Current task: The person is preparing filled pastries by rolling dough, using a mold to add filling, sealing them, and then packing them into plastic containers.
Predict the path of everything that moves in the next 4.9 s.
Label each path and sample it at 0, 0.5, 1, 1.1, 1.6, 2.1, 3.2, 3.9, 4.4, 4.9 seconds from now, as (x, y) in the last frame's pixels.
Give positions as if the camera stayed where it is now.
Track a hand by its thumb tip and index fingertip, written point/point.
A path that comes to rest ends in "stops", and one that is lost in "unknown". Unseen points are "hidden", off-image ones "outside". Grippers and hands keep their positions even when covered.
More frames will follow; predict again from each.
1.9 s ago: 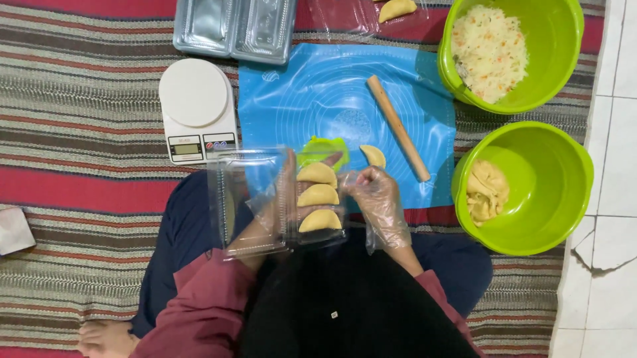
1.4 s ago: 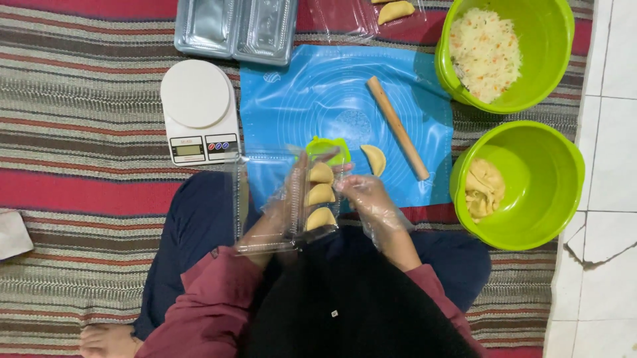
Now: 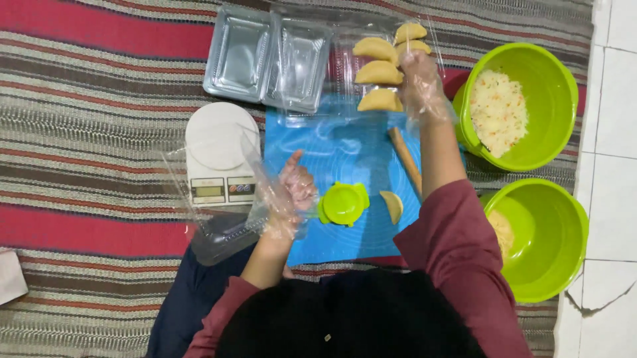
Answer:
clear plastic container with three pastries: (343, 72) (355, 50) (355, 52) (356, 49) (380, 56) stops
clear plastic clamshell container: (225, 194) (223, 196) (224, 197) (225, 195) (221, 180) (257, 155) (299, 168) (300, 172) (302, 167) (364, 110)
single half-moon pastry: (393, 206) (393, 206) (393, 206) (393, 206) (393, 206) (395, 191) (343, 215) (330, 205) (336, 198) (387, 139)
left hand: (254, 165)/(298, 153) (246, 153)/(290, 142) (248, 182)/(291, 139) (247, 194)/(291, 139) (262, 150)/(304, 133) (285, 150)/(323, 140) (299, 162)/(341, 150) (298, 162)/(345, 149) (326, 157)/(334, 141) (290, 102)/(290, 109)
right hand: (405, 54)/(397, 58) (392, 34)/(393, 39) (398, 62)/(405, 69) (398, 62)/(408, 71) (414, 118)/(418, 118) (393, 204)/(409, 191) (348, 242)/(348, 206) (346, 209)/(355, 195) (373, 176)/(368, 160) (420, 119)/(416, 114)

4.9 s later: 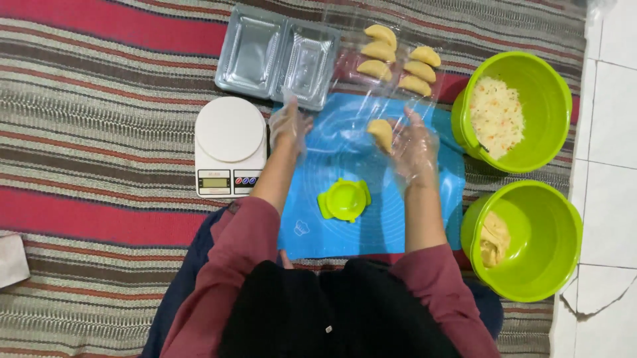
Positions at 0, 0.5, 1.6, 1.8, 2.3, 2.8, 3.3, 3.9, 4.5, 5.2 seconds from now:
clear plastic clamshell container: (360, 107) (352, 44) (335, 50) (332, 46) (336, 44) (333, 40) (344, 44) stops
single half-moon pastry: (381, 133) (363, 61) (337, 63) (335, 60) (340, 59) (336, 57) (345, 57) stops
stack of empty plastic containers: (278, 58) (256, 60) (210, 28) (228, 25) (240, 32) (228, 17) (264, 25) (269, 41) stops
left hand: (290, 94)/(289, 104) (272, 93)/(278, 107) (238, 56)/(245, 66) (244, 44)/(253, 65) (251, 52)/(249, 74) (255, 46)/(252, 64) (272, 60)/(273, 85) (351, 221)/(350, 208) (343, 224)/(344, 224) (353, 233)/(351, 236)
right hand: (413, 111)/(409, 108) (394, 36)/(379, 35) (357, 59)/(371, 52) (360, 41)/(367, 39) (364, 49)/(372, 38) (360, 44)/(370, 52) (424, 164)/(431, 150) (437, 233)/(434, 227) (414, 230)/(410, 229) (405, 231)/(404, 233)

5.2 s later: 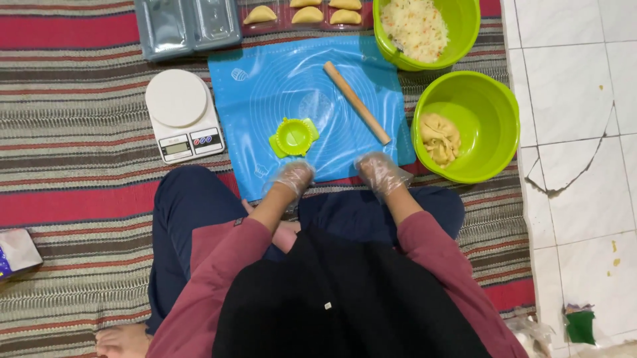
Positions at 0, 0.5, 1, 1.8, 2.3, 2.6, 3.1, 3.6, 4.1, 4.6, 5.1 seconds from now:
blue silicone baking mat: (313, 113) (311, 114) (311, 111) (324, 95) stops
lump of yellow dough: (440, 138) (440, 138) (440, 138) (424, 123) (427, 122) (420, 131) (437, 124) (429, 125) (434, 123) (426, 124) (428, 135)
left hand: (306, 172)/(307, 176) (305, 182)/(301, 181) (266, 156)/(262, 155) (421, 132)/(410, 106) (416, 112)/(400, 96) (411, 117)/(403, 97) (413, 117)/(399, 103) (421, 117)/(408, 96) (427, 116)/(406, 100) (413, 120)/(401, 106) (405, 124)/(399, 106)
right hand: (363, 164)/(364, 167) (361, 171)/(363, 169) (363, 169)/(375, 171) (414, 134)/(428, 112) (409, 123)/(430, 103) (425, 99)/(433, 115) (435, 124)/(450, 115) (416, 133)/(421, 132) (410, 130)/(421, 102) (408, 127)/(422, 104) (453, 142)/(456, 138)

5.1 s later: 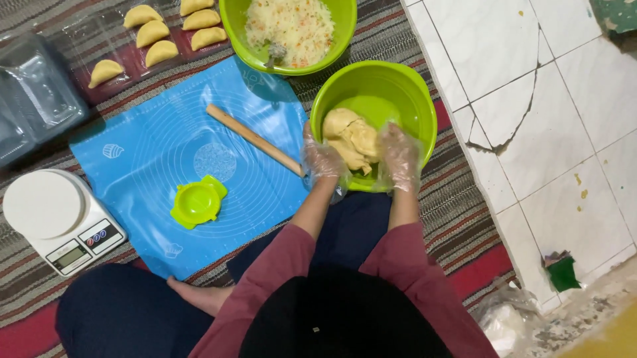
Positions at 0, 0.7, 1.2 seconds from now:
right hand: (380, 137)/(383, 127) (361, 144)/(366, 143) (370, 127)/(377, 130)

